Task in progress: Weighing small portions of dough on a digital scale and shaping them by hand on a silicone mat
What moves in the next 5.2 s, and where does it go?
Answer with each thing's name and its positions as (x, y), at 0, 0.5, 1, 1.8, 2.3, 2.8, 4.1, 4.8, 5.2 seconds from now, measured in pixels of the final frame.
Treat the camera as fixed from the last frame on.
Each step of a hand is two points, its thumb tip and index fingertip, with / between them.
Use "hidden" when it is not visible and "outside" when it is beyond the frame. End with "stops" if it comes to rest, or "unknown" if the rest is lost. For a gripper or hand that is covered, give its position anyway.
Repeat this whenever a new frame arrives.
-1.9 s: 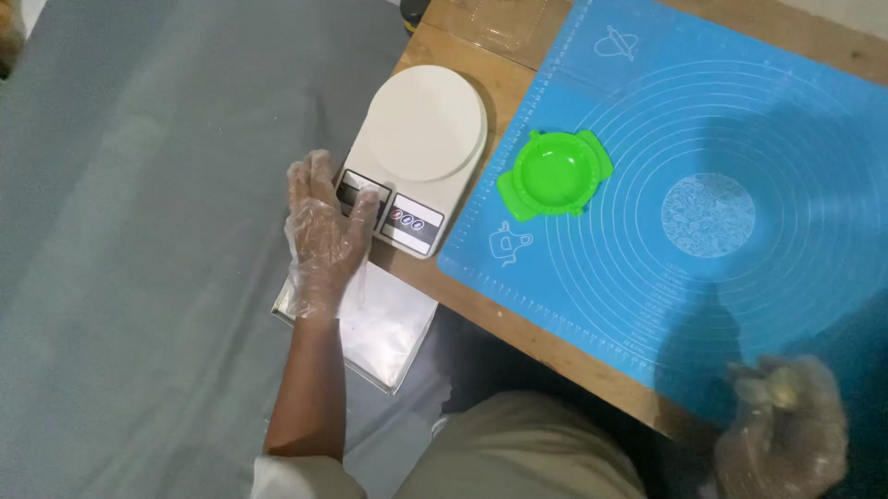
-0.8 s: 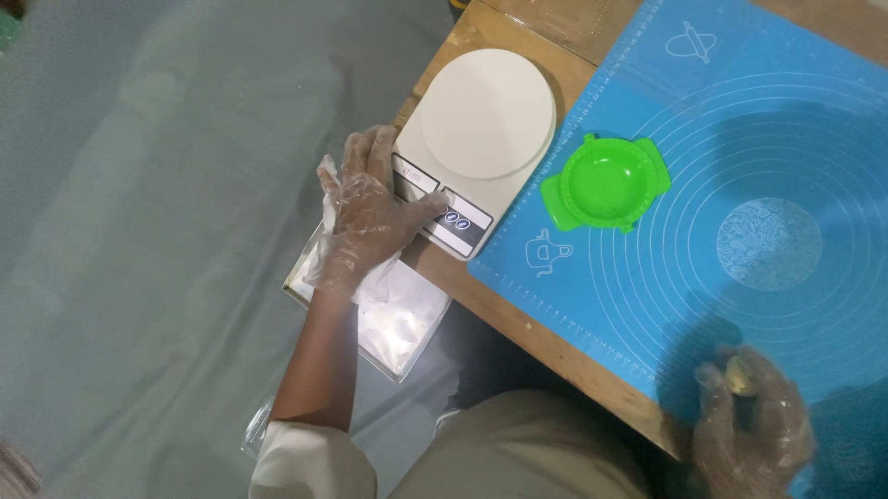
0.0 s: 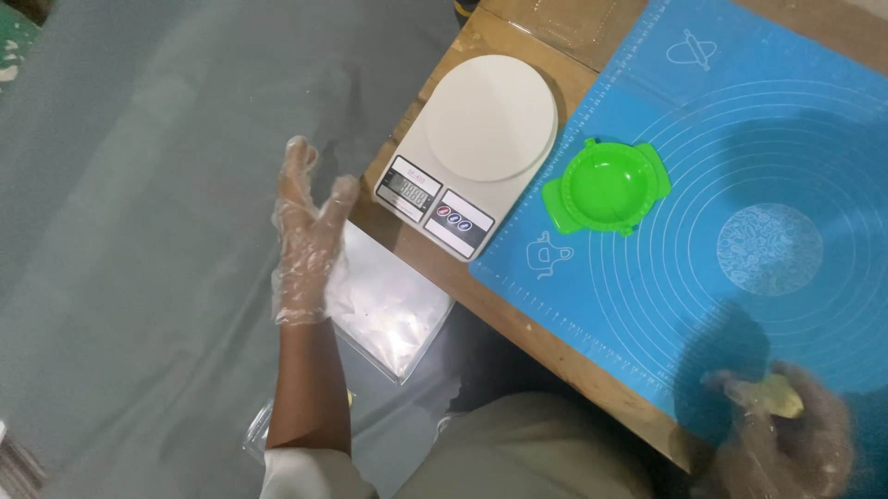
pale yellow dough portion: (777, 398) (753, 393) (757, 349) (500, 118) (472, 121) (472, 121) (656, 257) (721, 309) (706, 308)
left hand: (351, 179)/(294, 136) (322, 183)/(307, 156) (331, 226)/(321, 217) (318, 239)/(320, 223) (303, 245)/(308, 224) (280, 235)/(288, 220) (653, 241)/(654, 217) (713, 311)/(706, 290) (690, 314)/(692, 299)
right hand: (745, 381)/(780, 367) (751, 392)/(751, 360) (718, 333)/(742, 325) (512, 128)/(504, 104) (605, 103)/(610, 77) (782, 220)/(789, 212) (697, 312)/(738, 283) (718, 309)/(734, 306) (709, 313)/(722, 313)

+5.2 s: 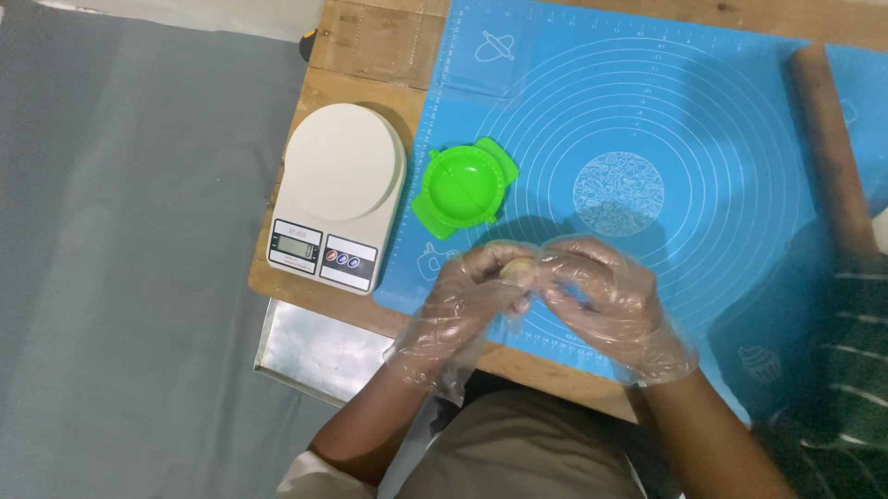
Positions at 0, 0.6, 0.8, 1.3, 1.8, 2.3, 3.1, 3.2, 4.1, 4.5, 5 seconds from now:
pale yellow dough portion: (519, 270) (513, 280) (501, 283) (487, 284) (462, 303) (301, 187) (329, 158) stops
tiny dough scrap: hidden hidden hidden (575, 260) (609, 218) (618, 214) (633, 208) (639, 203) (654, 224) hidden hidden
green checked cloth: (853, 381) (853, 381) (853, 381) (853, 381) (853, 381) (853, 381) (853, 381) (853, 381) (853, 381) (853, 381) outside
left hand: (529, 277)/(532, 262) (514, 269)/(526, 266) (516, 282)/(520, 271) (497, 272)/(493, 262) (479, 337)/(477, 297) (311, 193)/(283, 167) (135, 145)/(94, 99) (120, 150)/(86, 110) (273, 180)/(294, 150) (837, 323)/(792, 261) outside
right hand: (532, 272)/(533, 270) (524, 271)/(528, 274) (522, 279)/(530, 292) (551, 266)/(557, 264) (588, 231)/(607, 207) (583, 218)/(590, 220) (642, 206)/(639, 214) (652, 203)/(646, 193) (659, 223)/(659, 219) (787, 384)/(778, 370) (767, 396)/(788, 386)

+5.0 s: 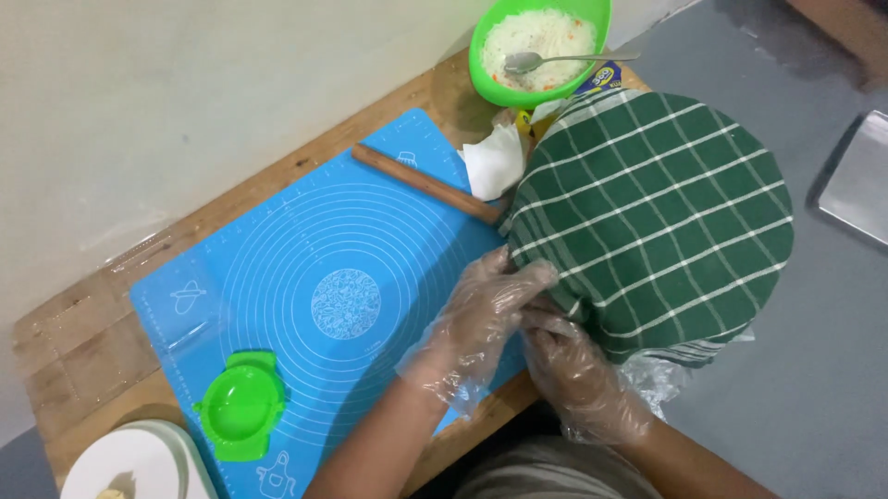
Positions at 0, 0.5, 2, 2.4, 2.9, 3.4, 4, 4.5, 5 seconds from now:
pale yellow dough portion: (112, 493) (112, 493) (112, 493) (112, 493) (112, 493) (112, 493) (112, 493) outside (185, 438)
green dumpling mold: (241, 405) (241, 405) (241, 405) (247, 397) (213, 363) (205, 377) stops
wooden rolling pin: (430, 186) (430, 186) (434, 199) (457, 213) (474, 202) (478, 209) stops
green checked cloth: (652, 222) (656, 211) (588, 239) stops
left hand: (551, 267)/(556, 260) (560, 253)/(564, 234) (188, 385)/(179, 368) (268, 416)/(215, 386) (245, 378)/(220, 355) (300, 373)/(273, 347) (363, 481)/(354, 458) outside (165, 460)/(162, 443)
right hand: (532, 333)/(531, 318) (591, 280)/(599, 290) (464, 240)/(470, 222) (472, 273)/(475, 246) (465, 274)/(482, 271) (497, 390)/(480, 375) (503, 393)/(490, 382) (465, 342)/(445, 326) (329, 376)/(288, 355)

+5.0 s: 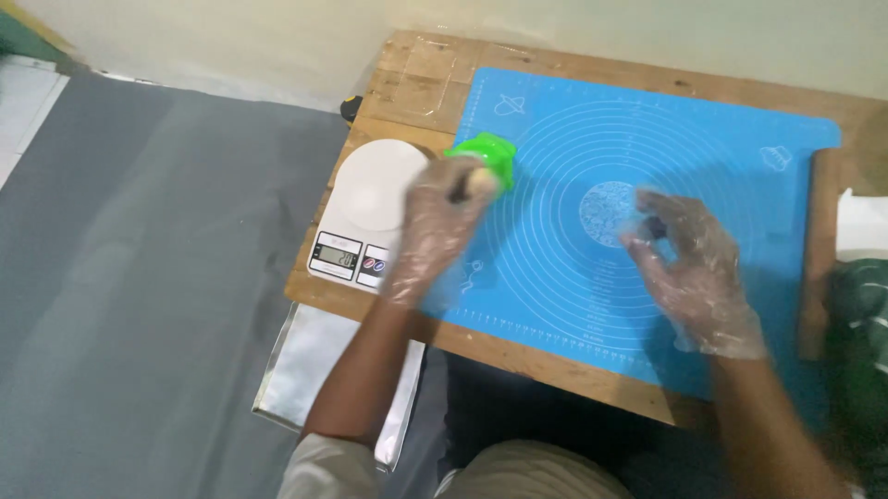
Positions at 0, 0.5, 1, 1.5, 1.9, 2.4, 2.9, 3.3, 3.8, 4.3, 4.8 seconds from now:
pale yellow dough portion: (481, 183) (576, 192) (671, 201) (670, 195) (667, 195) (666, 209) (671, 203) (673, 198) (662, 209) (666, 201) (671, 206)
left hand: (484, 179)/(484, 169) (673, 177)/(666, 187) (676, 200)/(675, 177) (706, 188)/(698, 159) (693, 185)/(685, 171) (673, 192)/(667, 187) (698, 178)/(688, 164) (698, 188)/(692, 174) (693, 185)/(690, 165) (694, 187)/(687, 171) (693, 188)/(686, 180)
right hand: (627, 239)/(642, 193) (664, 189)/(678, 184) (675, 198)/(681, 186) (680, 197)/(692, 183) (679, 200)/(697, 170) (682, 195)/(690, 172) (685, 199)/(694, 165) (696, 191)/(707, 177) (681, 201)/(688, 187) (688, 198)/(696, 194) (700, 194)/(699, 188)

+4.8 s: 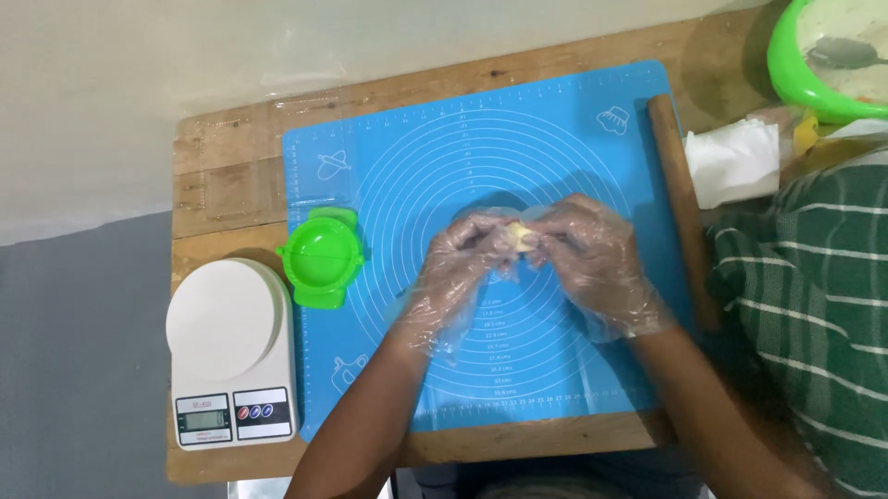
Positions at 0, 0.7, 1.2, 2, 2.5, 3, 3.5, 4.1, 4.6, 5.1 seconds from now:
right hand: (532, 232)/(528, 227) (515, 247)/(512, 225) (524, 243)/(517, 225) (516, 251)/(514, 228) (516, 249)/(512, 223) (518, 247)/(513, 231) (518, 241)/(522, 221) (526, 242)/(533, 224) (524, 238)/(525, 217) (512, 249)/(513, 221)

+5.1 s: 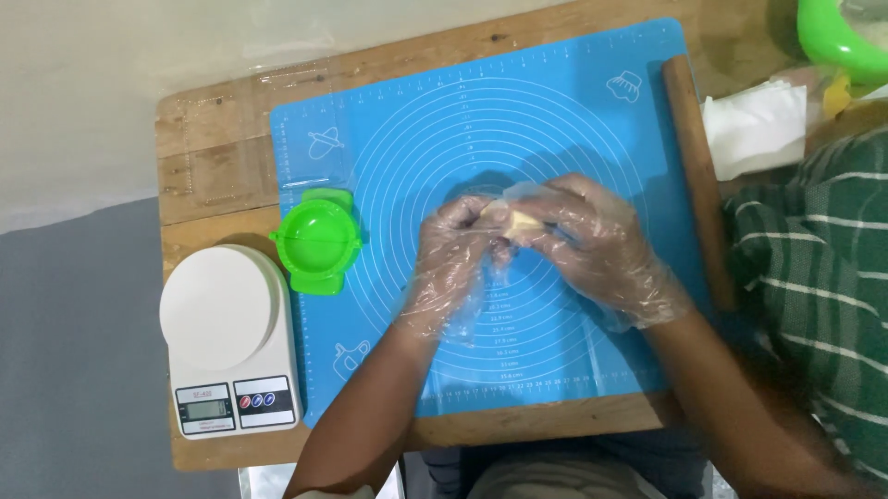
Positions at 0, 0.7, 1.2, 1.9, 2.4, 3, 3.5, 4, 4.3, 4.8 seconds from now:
left hand: (514, 215)/(509, 207) (524, 218)/(515, 194) (514, 217)/(507, 210) (515, 204)/(518, 188) (527, 206)/(521, 195) (529, 211)/(514, 203) (542, 228)/(524, 199) (535, 216)/(519, 192) (540, 217)/(520, 195) (523, 213)/(516, 187)
right hand: (516, 229)/(518, 199) (520, 227)/(528, 203) (516, 231)/(522, 199) (515, 230)/(522, 187) (513, 235)/(527, 174) (526, 220)/(532, 203) (526, 208)/(531, 194) (534, 211)/(538, 199) (532, 212)/(540, 189) (525, 223)/(525, 193)

